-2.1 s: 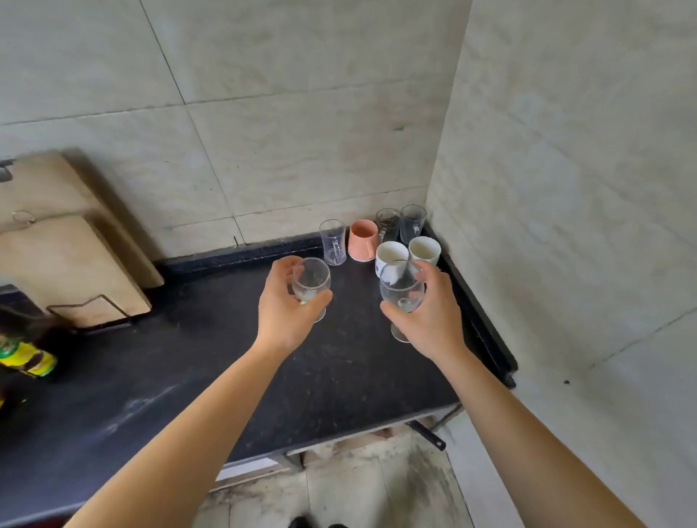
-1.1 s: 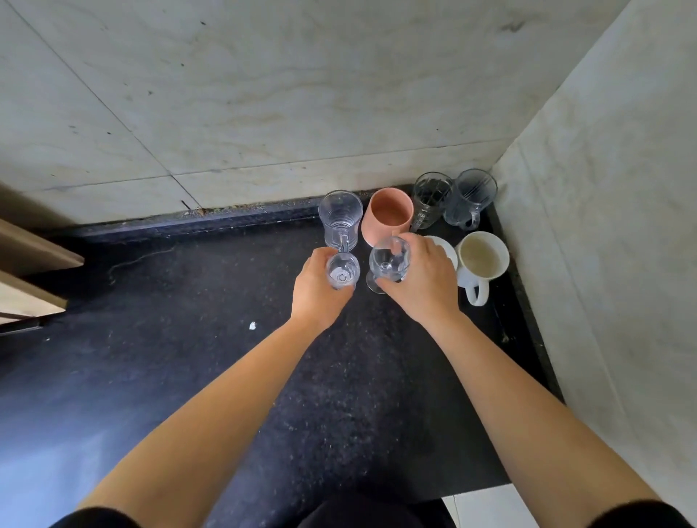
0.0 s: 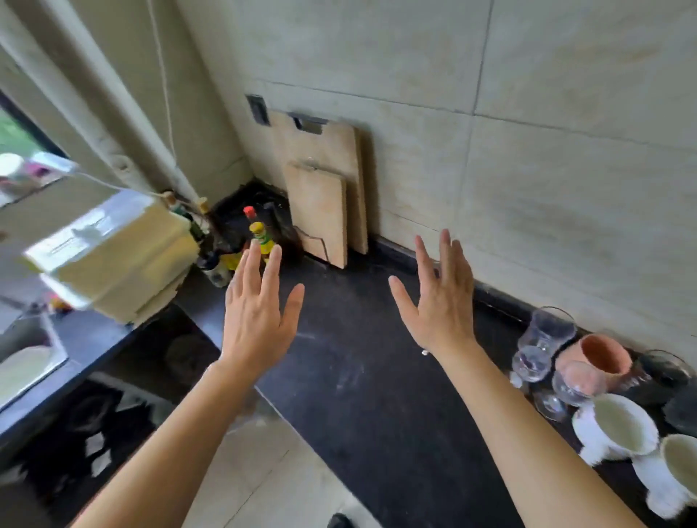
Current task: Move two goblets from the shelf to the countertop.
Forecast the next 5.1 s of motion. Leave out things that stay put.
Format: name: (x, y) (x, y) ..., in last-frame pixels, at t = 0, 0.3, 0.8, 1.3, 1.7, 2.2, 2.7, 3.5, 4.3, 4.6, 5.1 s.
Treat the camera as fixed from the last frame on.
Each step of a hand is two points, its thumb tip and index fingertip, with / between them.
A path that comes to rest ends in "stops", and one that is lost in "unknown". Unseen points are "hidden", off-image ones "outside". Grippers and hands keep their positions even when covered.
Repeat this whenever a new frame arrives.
left hand: (298, 288)/(274, 250) outside outside outside unknown
right hand: (395, 277)/(419, 237) (118, 299)/(132, 237) outside outside outside outside outside outside unknown

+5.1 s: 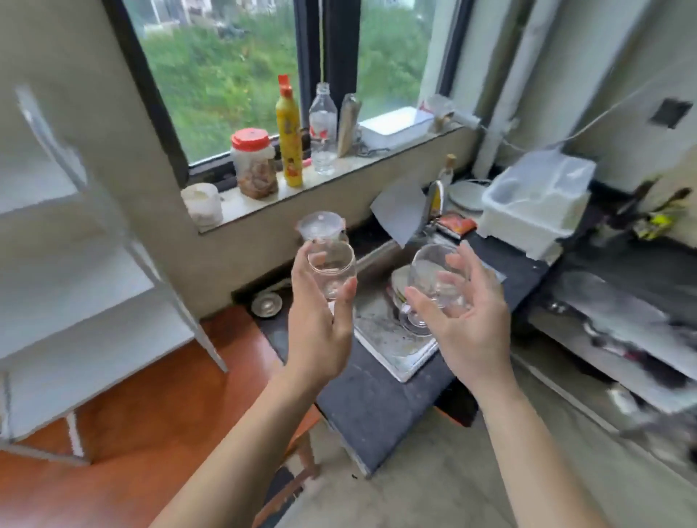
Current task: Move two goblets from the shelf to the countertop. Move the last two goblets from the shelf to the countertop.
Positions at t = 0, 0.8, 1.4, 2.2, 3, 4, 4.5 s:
small clear goblet: (331, 270) outside outside outside outside hidden hidden
clear stemmed goblet: (433, 281) outside outside outside outside hidden hidden
left hand: (349, 277)/(314, 240) outside outside outside outside outside outside
right hand: (413, 289)/(461, 237) outside outside outside outside outside outside

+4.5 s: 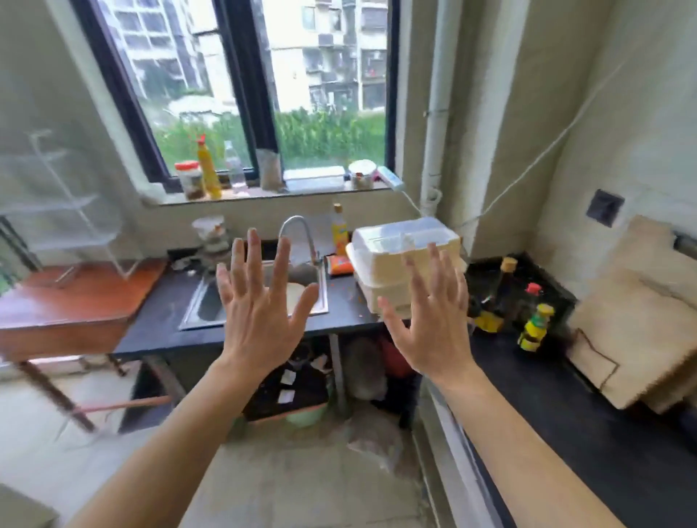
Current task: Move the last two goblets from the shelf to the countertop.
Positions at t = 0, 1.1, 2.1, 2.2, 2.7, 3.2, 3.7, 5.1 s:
clear stemmed goblet: hidden outside outside outside outside outside (25, 132) outside
clear stemmed goblet: hidden (11, 125) (11, 125) (11, 125) (14, 121) outside (40, 127) outside
left hand: (312, 287)/(284, 241) outside outside outside outside outside outside outside
right hand: (384, 299)/(407, 252) (41, 187)/(54, 160) outside outside/(3, 97) (0, 121)/(13, 115) outside (20, 123)/(46, 105) unknown

